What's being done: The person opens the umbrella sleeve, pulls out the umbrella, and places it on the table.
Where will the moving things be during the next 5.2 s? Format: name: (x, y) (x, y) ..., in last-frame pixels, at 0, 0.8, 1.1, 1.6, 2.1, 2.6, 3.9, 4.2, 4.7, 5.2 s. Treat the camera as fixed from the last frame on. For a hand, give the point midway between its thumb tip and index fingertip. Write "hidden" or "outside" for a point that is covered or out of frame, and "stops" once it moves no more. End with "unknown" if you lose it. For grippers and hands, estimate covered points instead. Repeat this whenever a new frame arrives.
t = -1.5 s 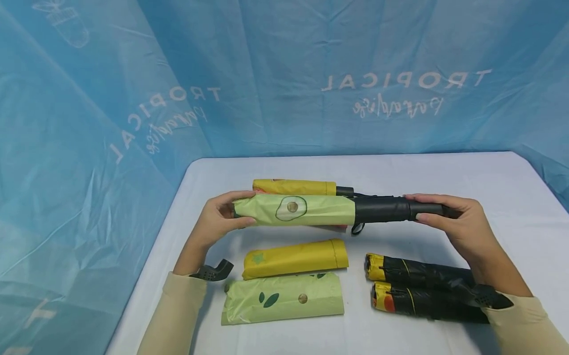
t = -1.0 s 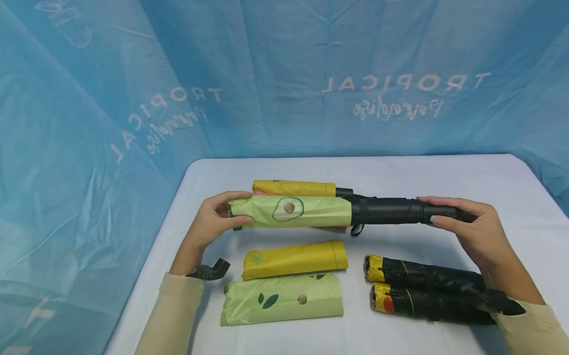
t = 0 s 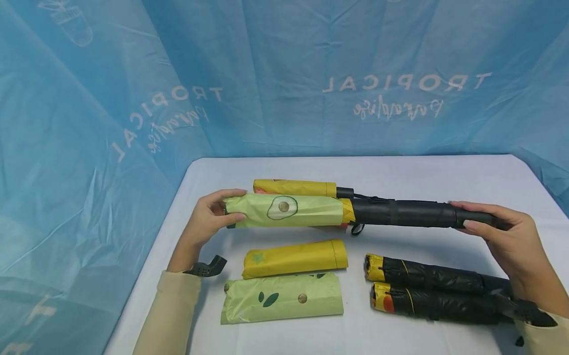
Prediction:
green avocado-print umbrella sleeve: (284, 210) (283, 220) (290, 228) (294, 235) (295, 234) (295, 234) (301, 236) stops
black folded umbrella with yellow tip: (411, 213) (437, 221) (440, 225) (432, 240) (433, 241) (433, 245) (427, 247) (404, 234) stops
left hand: (239, 204) (242, 212) (249, 221) (255, 230) (258, 230) (260, 225) (250, 215) (243, 205) (253, 189) (250, 195)
right hand: (455, 213) (471, 228) (477, 234) (466, 240) (462, 244) (460, 250) (458, 251) (459, 240) (386, 199) (351, 206)

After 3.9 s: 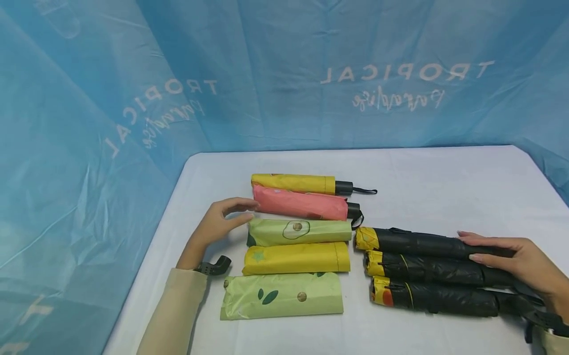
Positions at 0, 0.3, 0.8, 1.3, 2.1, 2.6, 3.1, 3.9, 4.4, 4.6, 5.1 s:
black folded umbrella with yellow tip: (427, 245) (404, 231) stops
pink watermelon-print umbrella sleeve: (300, 204) (300, 204) (300, 204) (300, 204) (301, 203) (302, 201) (301, 201) (303, 187) (304, 188) stops
black folded umbrella with pink tip: (353, 210) (353, 210) (353, 210) (353, 210) (354, 208) (355, 203) (355, 201) (364, 185) (367, 186) (369, 187) (373, 189)
left hand: (248, 210) (240, 200) (250, 184) (248, 189) (258, 197) (261, 199) (260, 201) (259, 191) stops
right hand: (457, 244) (459, 233) (385, 192) (350, 200) (344, 210) (344, 203) (344, 201) (355, 184) (352, 187) (353, 189) (358, 189)

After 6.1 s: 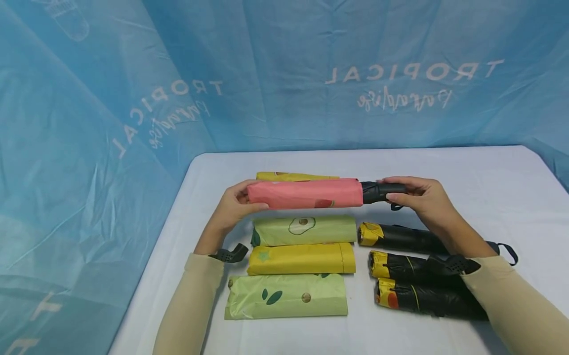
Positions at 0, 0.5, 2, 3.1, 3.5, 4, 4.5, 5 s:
pink watermelon-print umbrella sleeve: (305, 194) (301, 194) (297, 193) (292, 200) (295, 204) (300, 205) stops
black folded umbrella with pink tip: (380, 191) (387, 193) (409, 196) (428, 209) (430, 212) (425, 216) stops
left hand: (262, 195) (259, 194) (255, 193) (253, 196) (256, 199) (262, 200) (267, 204) (268, 206)
right hand: (378, 188) (392, 188) (442, 194) (468, 207) (470, 211) (462, 213) (460, 215) (459, 217)

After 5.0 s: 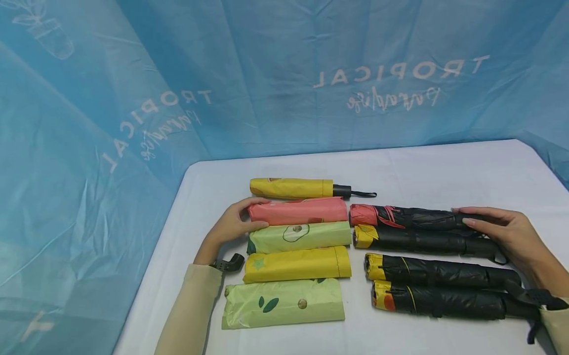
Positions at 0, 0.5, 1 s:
left hand: (262, 212) (250, 202) (245, 172)
right hand: (454, 214) (463, 205) (395, 169)

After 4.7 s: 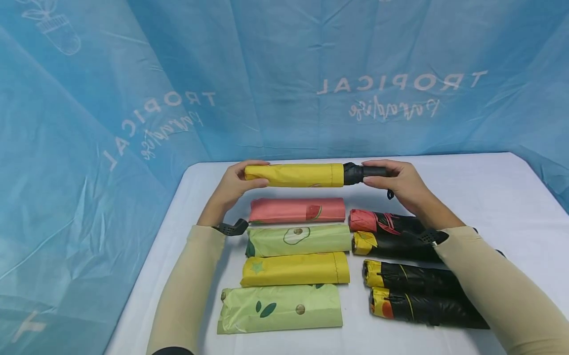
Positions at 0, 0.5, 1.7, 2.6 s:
black folded umbrella with pink tip: (363, 173) (367, 174) (372, 175) (379, 178)
left hand: (262, 173) (259, 173) (256, 175) (248, 175)
right hand: (358, 172) (367, 172) (380, 173) (398, 175)

